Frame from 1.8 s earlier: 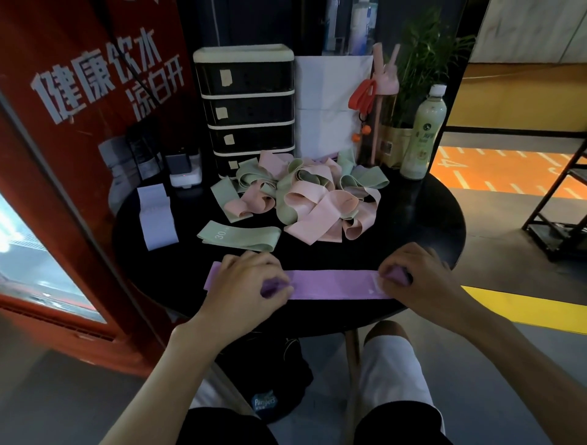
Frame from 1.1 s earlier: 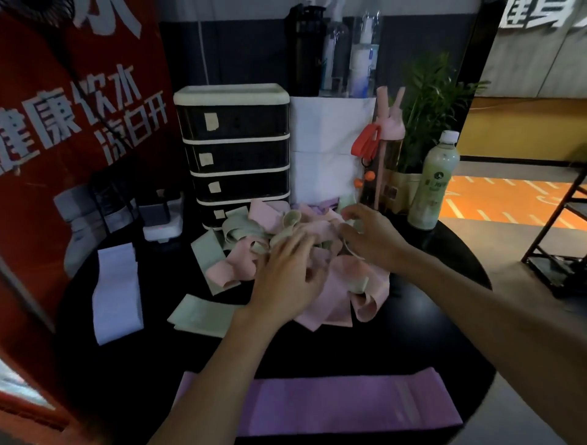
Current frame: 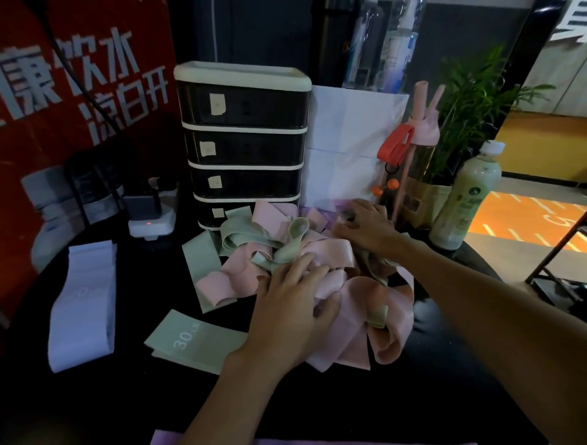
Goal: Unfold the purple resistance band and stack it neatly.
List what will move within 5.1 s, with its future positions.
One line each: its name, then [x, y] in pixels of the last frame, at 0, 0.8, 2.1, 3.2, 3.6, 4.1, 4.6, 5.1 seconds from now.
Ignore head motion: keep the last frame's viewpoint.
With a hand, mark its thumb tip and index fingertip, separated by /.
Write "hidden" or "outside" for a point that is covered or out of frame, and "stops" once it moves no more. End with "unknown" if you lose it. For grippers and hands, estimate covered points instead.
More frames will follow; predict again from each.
purple resistance band: [338, 210] [397, 167] [509, 327] [372, 261] [364, 269] [282, 317] outside outside
left hand: [337, 296]/[329, 263] [356, 177]/[345, 144] [414, 5]/[446, 8] [389, 69]/[385, 69] [299, 53]/[311, 50] [121, 165]/[129, 168] [139, 421]/[131, 442] outside
right hand: [332, 227]/[339, 207] [416, 154]/[391, 118] [458, 41]/[419, 34] [394, 104]/[389, 96] [340, 277]/[337, 218] [424, 404]/[393, 332] [464, 441]/[480, 409] outside/[479, 437]

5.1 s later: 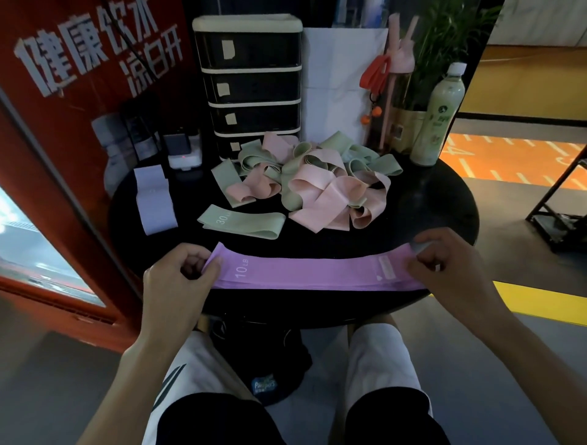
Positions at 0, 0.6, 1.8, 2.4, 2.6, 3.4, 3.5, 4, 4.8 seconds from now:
purple resistance band: hidden hidden [317, 130] [317, 130] [317, 130] [317, 130] [317, 130] [325, 119] [336, 48]
left hand: [216, 261]/[215, 263] [232, 271]/[226, 251] [330, 178]/[324, 171] [328, 179]/[322, 172] [328, 178]/[323, 172] [328, 181]/[323, 170] [328, 180]/[323, 170] [329, 176]/[323, 169] [330, 44]/[319, 11]
right hand: [405, 263]/[411, 247] [398, 276]/[396, 265] [341, 145]/[341, 127] [319, 150]/[318, 161] [321, 145]/[326, 145] [317, 158]/[326, 152] [316, 159]/[328, 153] [320, 142]/[335, 120] [378, 49]/[349, 23]

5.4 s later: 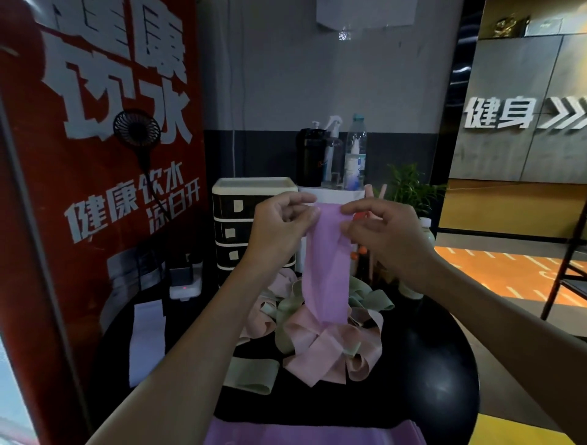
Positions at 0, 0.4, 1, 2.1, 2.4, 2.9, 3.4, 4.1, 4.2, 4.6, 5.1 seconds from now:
purple resistance band: [327, 263] [335, 255] [327, 273] [310, 282] [331, 294] [299, 276] [343, 297] [313, 297] [311, 299] [305, 281] [302, 282]
left hand: [316, 209]/[317, 200] [328, 199]/[327, 182] [308, 186]/[313, 175] [311, 211]/[315, 204] [315, 226]/[310, 209] [302, 190]/[292, 184] [317, 234]/[316, 214] [313, 220]/[314, 205] [311, 226]/[315, 209] [312, 211]/[309, 205] [308, 198]/[317, 200]
right hand: [336, 225]/[336, 212] [345, 203]/[348, 187] [343, 203]/[339, 187] [335, 214]/[336, 203] [339, 211]/[340, 205] [313, 258]/[327, 214] [329, 214]/[330, 205] [327, 213]/[324, 215] [331, 208]/[324, 213] [324, 214]/[325, 214] [336, 229]/[314, 208]

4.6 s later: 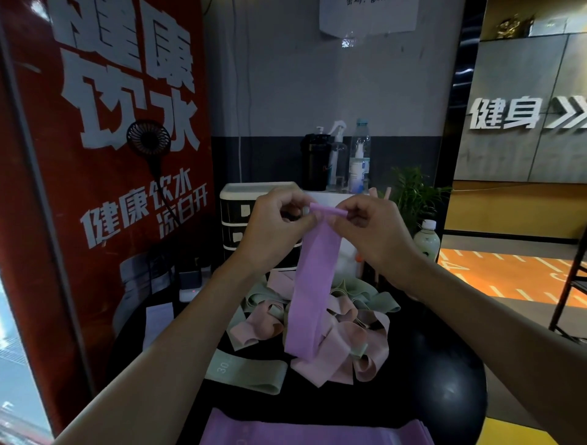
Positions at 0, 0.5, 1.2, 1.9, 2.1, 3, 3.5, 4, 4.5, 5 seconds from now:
purple resistance band: [312, 283] [309, 283] [319, 281] [315, 383] [318, 410] [316, 440] stops
left hand: [317, 214]/[315, 209] [314, 203]/[322, 204] [291, 203]/[293, 201] [214, 348]/[211, 358] [215, 386]/[213, 395] [217, 434]/[215, 417] [267, 357]/[271, 351] [333, 321]/[329, 309] [328, 327]/[327, 316] [337, 329]/[322, 304]
right hand: [330, 217]/[330, 218] [342, 232]/[320, 211] [315, 291]/[315, 260] [411, 399]/[408, 378] [411, 407]/[415, 390] [415, 439]/[410, 421] [394, 403]/[396, 384] [350, 296]/[349, 283] [338, 306]/[333, 296] [351, 318]/[355, 306]

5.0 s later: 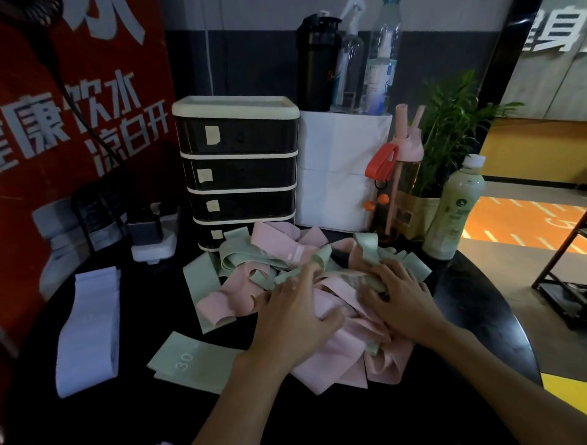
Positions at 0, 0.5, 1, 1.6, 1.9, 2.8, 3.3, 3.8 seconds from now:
pile of pink and green resistance bands: [316, 295] [311, 304] [318, 299] [351, 299] [349, 299] [350, 278] [346, 284] [344, 278]
left hand: [345, 307]/[324, 272] [281, 258]/[290, 261] [220, 264]/[232, 258] [242, 266]/[258, 259] [300, 268]/[303, 260] [330, 275]/[323, 245] [312, 342]/[315, 315] outside/[216, 405]
right hand: [361, 287]/[364, 268] [313, 255]/[311, 231] [267, 286]/[251, 262] [329, 235]/[331, 231] [363, 313]/[339, 258] [363, 276]/[352, 232] [389, 312]/[379, 269] outside/[421, 406]

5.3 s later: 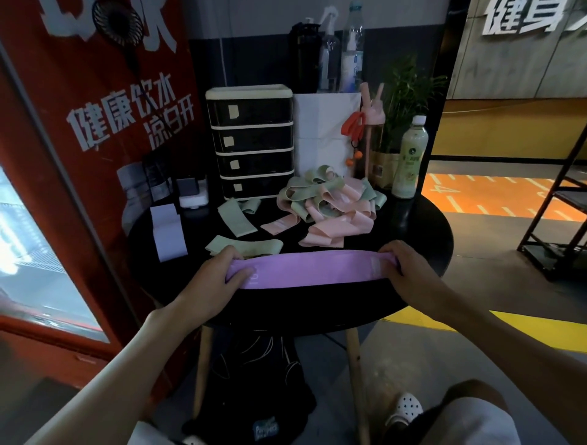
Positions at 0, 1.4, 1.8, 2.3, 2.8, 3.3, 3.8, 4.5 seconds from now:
stack of purple resistance bands: [312, 270] [322, 282] [289, 286] [300, 282] [298, 253] [280, 211] [229, 202] [272, 272]
purple resistance band: [312, 270] [322, 282] [289, 286] [300, 282] [298, 253] [280, 211] [229, 202] [272, 272]
left hand: [251, 268]/[239, 270] [262, 272]/[255, 262] [266, 269]/[254, 265] [253, 264]/[246, 251] [276, 189]/[269, 153] [263, 135]/[252, 90] [214, 178]/[221, 183] [270, 279]/[275, 292]
right hand: [383, 260]/[378, 256] [383, 241]/[394, 221] [293, 252]/[298, 229] [330, 228]/[340, 211] [350, 243]/[369, 232] [260, 155]/[251, 144] [211, 123]/[197, 110] [252, 213]/[251, 221]

